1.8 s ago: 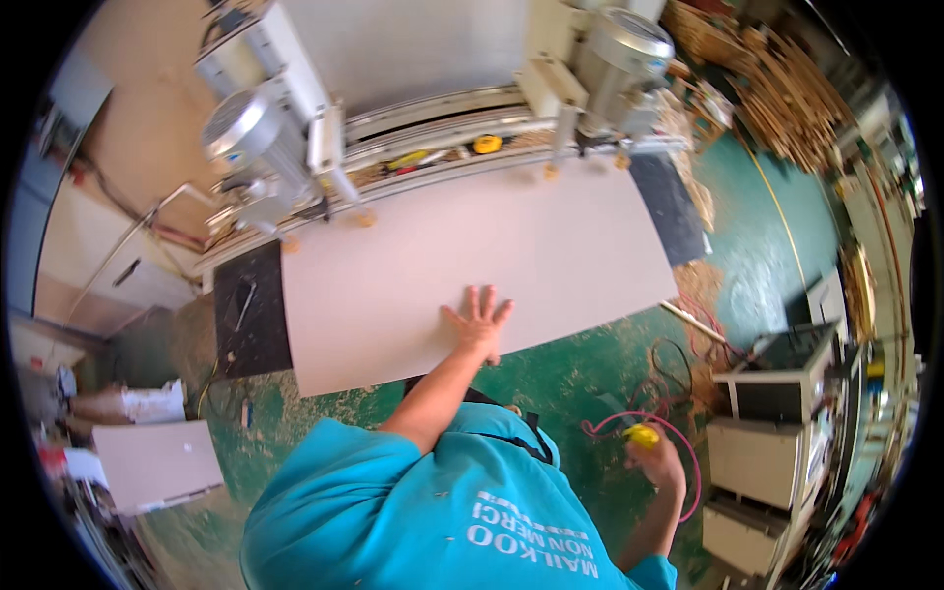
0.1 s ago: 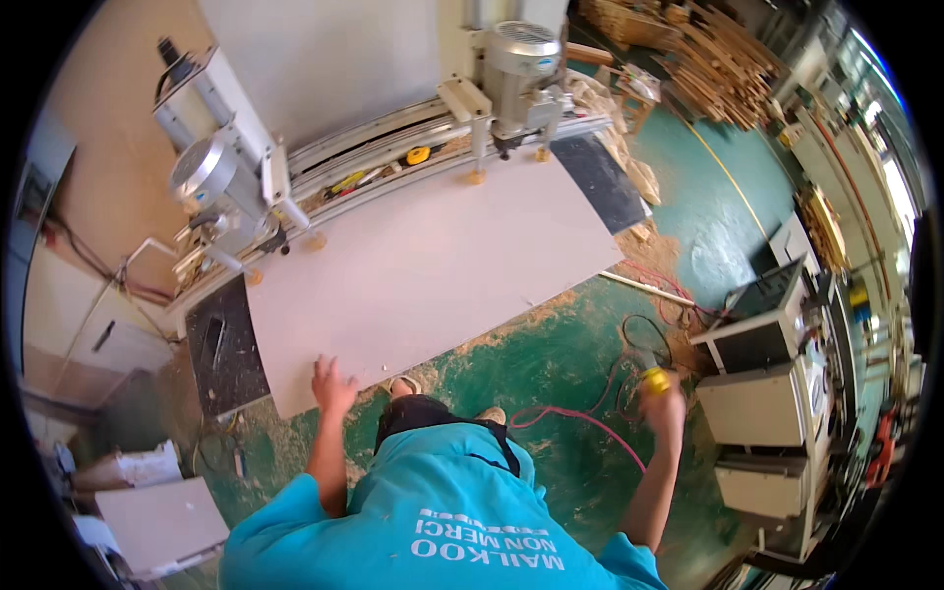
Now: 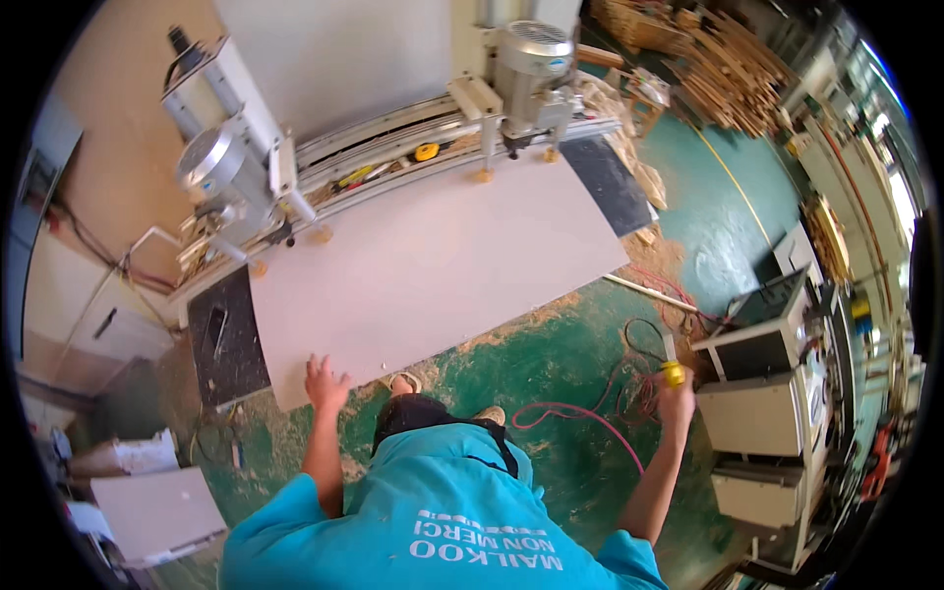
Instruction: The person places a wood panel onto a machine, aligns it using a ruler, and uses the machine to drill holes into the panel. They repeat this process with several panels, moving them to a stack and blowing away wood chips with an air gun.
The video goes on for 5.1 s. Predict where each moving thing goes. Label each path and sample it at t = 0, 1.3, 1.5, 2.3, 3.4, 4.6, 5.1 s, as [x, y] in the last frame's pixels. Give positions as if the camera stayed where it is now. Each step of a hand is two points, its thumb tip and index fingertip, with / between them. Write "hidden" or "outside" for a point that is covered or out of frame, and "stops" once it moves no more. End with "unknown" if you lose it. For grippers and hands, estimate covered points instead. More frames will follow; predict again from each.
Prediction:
white panel with two drilled holes: [431, 274] [413, 313] [431, 301] [457, 218] [428, 328] [427, 324] [367, 397]
yellow air gun with pink hose: [673, 373] [534, 371] [669, 367] [664, 360] [659, 336] hidden hidden
left hand: [346, 376]/[326, 357] [310, 427]/[322, 429] [318, 424]/[301, 422] [317, 284]/[339, 255] [431, 419]/[450, 397] [389, 428]/[403, 424] [407, 485]/[417, 467]
right hand: [655, 379]/[667, 374] [535, 392]/[546, 392] [645, 375]/[649, 381] [677, 328]/[667, 319] [646, 351]/[651, 339] [576, 194]/[581, 180] [511, 183]/[510, 164]

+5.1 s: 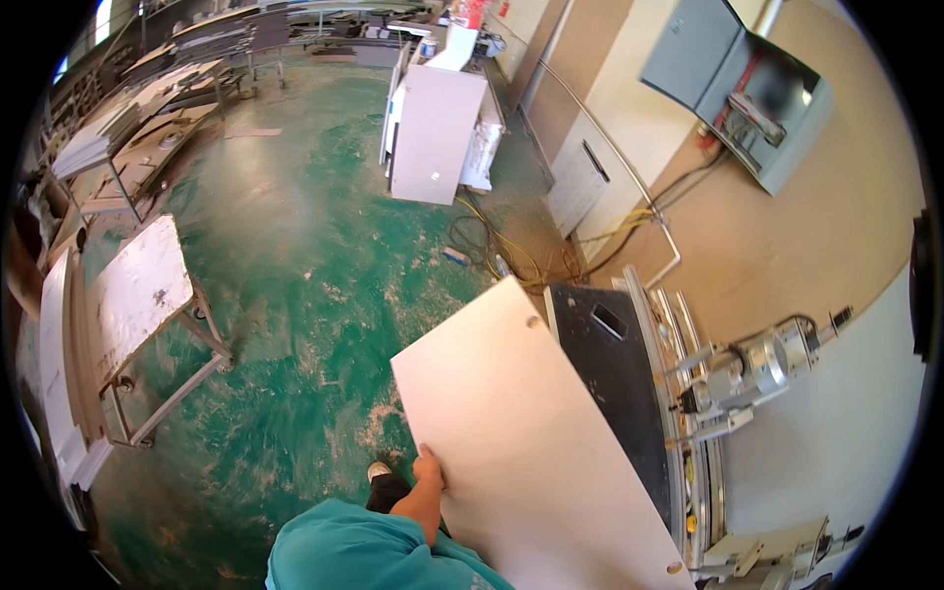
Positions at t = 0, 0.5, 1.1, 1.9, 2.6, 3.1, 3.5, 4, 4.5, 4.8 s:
white panel with two drilled holes: [538, 457] [443, 333] [375, 184] [353, 89] [337, 46] [343, 35] [370, 34] [388, 32] [398, 40] [398, 45]
left hand: [421, 443]/[428, 456] [332, 364]/[349, 367] [290, 303]/[304, 303] [281, 196]/[296, 200] [306, 129]/[316, 137] [336, 99]/[344, 109] [361, 89]/[366, 100] [369, 82]/[370, 93] [378, 85]/[377, 95] [383, 87]/[382, 98]
right hand: [678, 588]/[689, 586] [658, 450]/[673, 438] [517, 169]/[529, 169] [419, 81]/[421, 79] [361, 41]/[351, 40] [336, 46]/[337, 39] [361, 44]/[367, 41] [372, 43]/[376, 42] [378, 51]/[384, 49] [381, 53]/[387, 51]

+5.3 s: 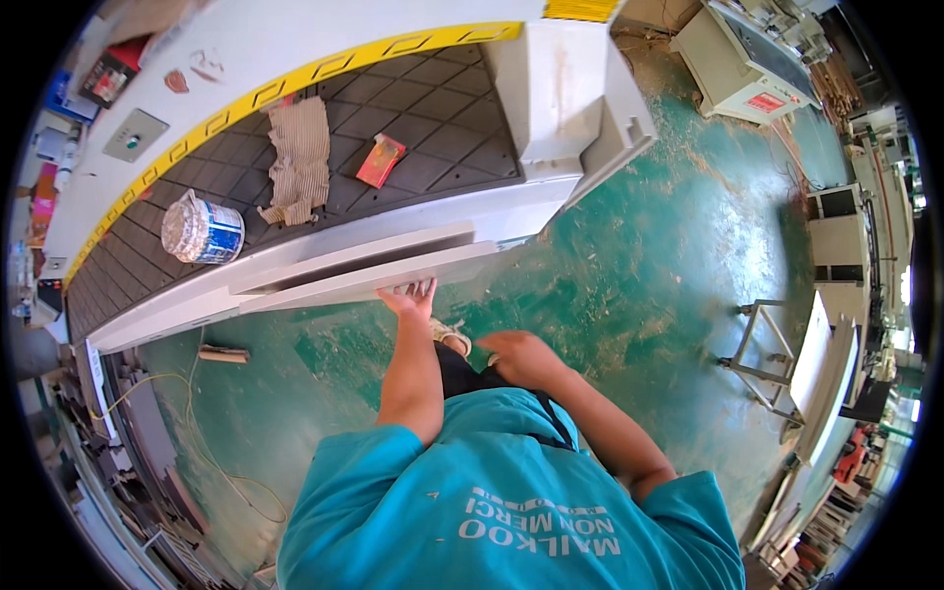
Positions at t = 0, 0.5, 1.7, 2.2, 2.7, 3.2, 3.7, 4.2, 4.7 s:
left hand: [373, 284]/[396, 282] [701, 482]/[708, 484] [812, 352]/[805, 362] [848, 313]/[846, 317] [862, 280]/[858, 290] [870, 277]/[870, 289] [873, 284]/[871, 290] [868, 307]/[865, 313] [844, 367]/[843, 372]
right hand: [503, 359]/[483, 344] [651, 397]/[648, 395] [756, 318]/[750, 322] [801, 294]/[797, 295] [812, 274]/[809, 274] [828, 275]/[825, 275] [831, 289]/[830, 290] [858, 310]/[859, 313] [840, 346]/[836, 351]

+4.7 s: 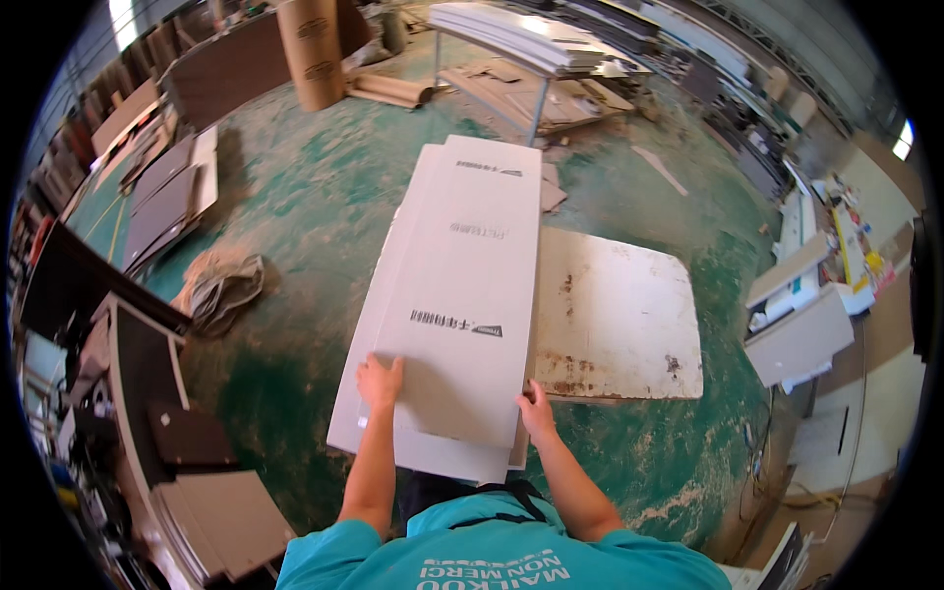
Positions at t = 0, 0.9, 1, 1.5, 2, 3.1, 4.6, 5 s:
narrow white panel with printed film: [465, 280] [570, 327] [586, 337] [649, 367] [627, 339] [668, 401] stops
wide white panel with printed film: [413, 317] [413, 317] [413, 317] [413, 317] [413, 317] [452, 314] outside outside
left hand: [400, 364]/[369, 355] [561, 454]/[553, 457] [564, 430]/[555, 435] [600, 384]/[584, 397] [595, 466]/[588, 461] [348, 405]/[348, 407] [585, 498]/[583, 501] [633, 562]/[624, 568]
right hand: [519, 395]/[525, 382] [660, 404]/[654, 418] [671, 415]/[664, 428] [695, 458]/[687, 474] [660, 432]/[665, 437] [493, 470]/[524, 464] outside outside

